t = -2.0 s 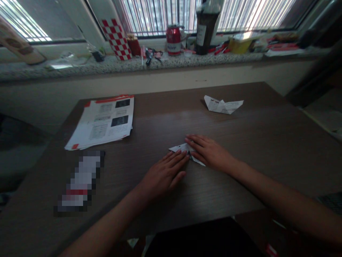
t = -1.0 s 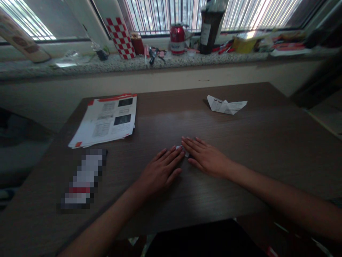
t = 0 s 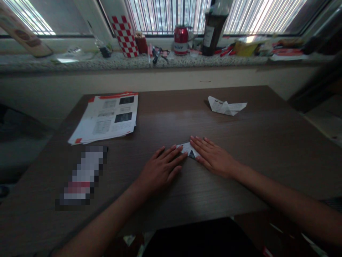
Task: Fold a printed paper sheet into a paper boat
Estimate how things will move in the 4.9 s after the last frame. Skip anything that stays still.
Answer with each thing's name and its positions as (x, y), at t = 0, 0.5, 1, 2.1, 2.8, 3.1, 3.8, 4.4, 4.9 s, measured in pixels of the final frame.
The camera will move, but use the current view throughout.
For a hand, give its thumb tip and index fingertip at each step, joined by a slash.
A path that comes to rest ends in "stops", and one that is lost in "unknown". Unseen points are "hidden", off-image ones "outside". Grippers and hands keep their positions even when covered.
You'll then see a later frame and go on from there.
folded black-and-white printed paper: (190, 151) (191, 150) (191, 150) (191, 150) (191, 150) (191, 151) (186, 144) stops
left hand: (181, 168)/(188, 154) (184, 170)/(191, 157) (187, 172)/(193, 158) (189, 173)/(196, 162) (192, 175)/(200, 162) (191, 174)/(198, 161) (181, 161)/(186, 151) (178, 152)/(182, 146) (177, 153)/(182, 147)
right hand: (197, 160)/(190, 142) (198, 161)/(192, 142) (202, 163)/(194, 146) (204, 164)/(195, 150) (214, 178)/(202, 165) (214, 178)/(203, 165) (209, 168)/(199, 156) (196, 150)/(192, 146) (195, 150)/(190, 141)

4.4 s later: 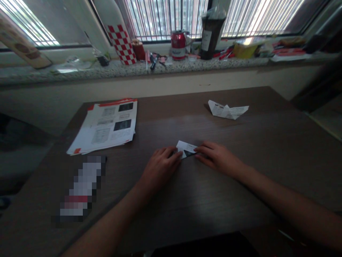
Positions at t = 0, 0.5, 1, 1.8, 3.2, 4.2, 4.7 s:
folded black-and-white printed paper: (185, 150) (186, 151) (186, 151) (183, 149) (184, 156) stops
left hand: (179, 160)/(183, 153) (178, 161)/(183, 154) (178, 161)/(183, 155) (180, 158)/(183, 152) (182, 159)/(183, 144) (177, 157)/(183, 145) (174, 157)/(183, 148)
right hand: (198, 157)/(193, 153) (196, 157)/(191, 148) (196, 156)/(192, 148) (198, 151)/(195, 139) (190, 154)/(186, 144) (192, 155)/(186, 147) (193, 155)/(186, 147)

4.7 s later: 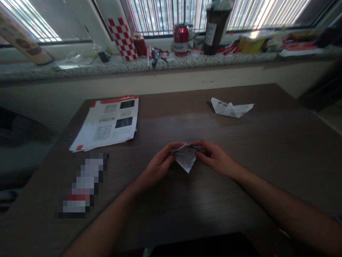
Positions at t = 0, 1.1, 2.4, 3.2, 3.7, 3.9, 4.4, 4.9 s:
folded black-and-white printed paper: (186, 156) (184, 153) (189, 162) (188, 168) (186, 168) (188, 162) (187, 164) (190, 158)
left hand: (176, 155)/(185, 146) (186, 161)/(185, 152) (183, 157)/(186, 159) (186, 157)/(185, 162) (185, 157)/(183, 162) (182, 154)/(181, 155) (181, 155)/(181, 158) (183, 157)/(183, 158)
right hand: (195, 154)/(188, 146) (195, 158)/(188, 154) (193, 154)/(193, 154) (190, 158)/(191, 160) (190, 157)/(192, 161) (193, 151)/(195, 156) (191, 155)/(193, 159) (195, 149)/(196, 153)

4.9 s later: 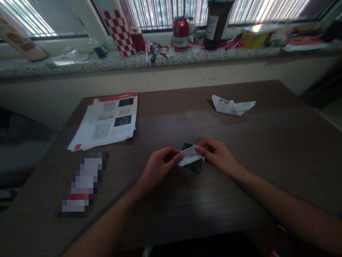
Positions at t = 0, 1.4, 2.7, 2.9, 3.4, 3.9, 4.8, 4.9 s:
folded black-and-white printed paper: (191, 157) (189, 149) (188, 150) (189, 153) (186, 160) (187, 169) (184, 164) (186, 165)
right hand: (195, 148)/(196, 152) (195, 146)/(194, 145) (195, 148)/(193, 153) (196, 149)/(193, 155) (191, 156)/(191, 160) (189, 163)/(189, 165) (191, 158)/(189, 161) (192, 156)/(190, 161)

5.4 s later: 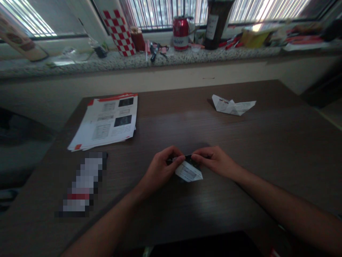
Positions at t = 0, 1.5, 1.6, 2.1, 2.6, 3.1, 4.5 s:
folded black-and-white printed paper: (187, 169) (184, 158) (184, 158) (185, 154) (186, 162) (194, 167) (192, 154)
left hand: (185, 157)/(183, 162) (176, 148)/(173, 156) (176, 148)/(174, 156) (176, 148)/(177, 152) (180, 152)/(179, 157) (188, 158)/(188, 160) (189, 160)/(187, 159)
right hand: (192, 157)/(190, 164) (191, 162)/(190, 167) (192, 162)/(189, 166) (192, 159)/(189, 161) (191, 160)/(189, 160) (192, 155)/(192, 158) (195, 146)/(195, 150)

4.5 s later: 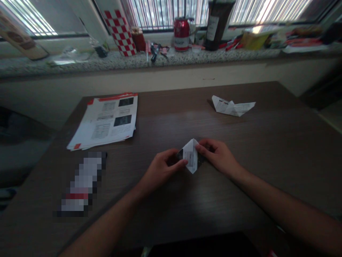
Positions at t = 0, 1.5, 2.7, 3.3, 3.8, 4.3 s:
folded black-and-white printed paper: (191, 155) (192, 163) (188, 160) (188, 168) (189, 162) (188, 168)
left hand: (189, 161)/(187, 159) (186, 158)/(185, 162) (181, 155)/(180, 159) (184, 159)/(184, 161) (181, 155)/(180, 158) (186, 157)/(183, 162)
right hand: (195, 147)/(194, 150) (192, 153)/(193, 157) (195, 152)/(196, 158) (192, 159)/(192, 162) (193, 153)/(192, 158) (191, 157)/(191, 163)

